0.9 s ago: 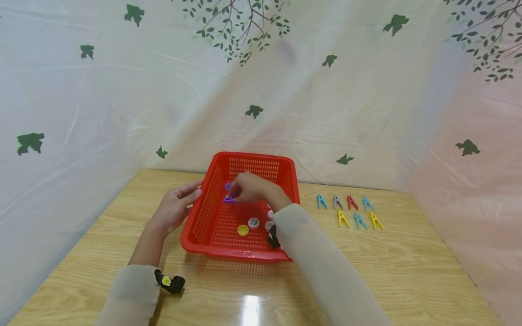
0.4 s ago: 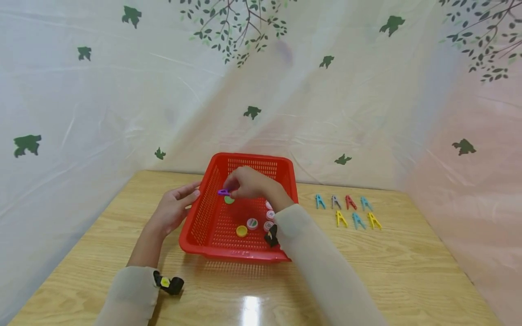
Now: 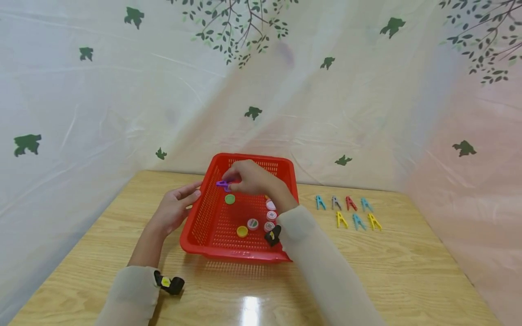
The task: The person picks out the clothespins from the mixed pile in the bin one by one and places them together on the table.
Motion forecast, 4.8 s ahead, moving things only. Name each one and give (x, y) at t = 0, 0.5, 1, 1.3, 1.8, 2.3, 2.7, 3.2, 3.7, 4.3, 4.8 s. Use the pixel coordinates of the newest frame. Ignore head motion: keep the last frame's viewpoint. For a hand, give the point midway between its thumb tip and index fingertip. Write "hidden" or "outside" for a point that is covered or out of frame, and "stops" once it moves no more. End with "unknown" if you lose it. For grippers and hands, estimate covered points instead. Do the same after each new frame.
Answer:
purple clothespin: (223, 185) (223, 172) (243, 162) (262, 159) (290, 162) (306, 166) (315, 176) (318, 197) (321, 213) (322, 220) (322, 222)
right hand: (225, 186) (226, 175) (243, 165) (263, 164) (291, 166) (308, 172) (317, 180) (321, 203) (323, 217) (320, 225) (318, 225)

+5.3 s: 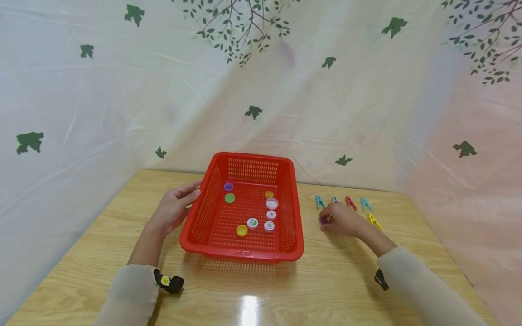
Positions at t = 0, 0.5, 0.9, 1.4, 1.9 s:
right hand: (321, 226) (321, 226) (320, 225) (321, 210) (309, 191)

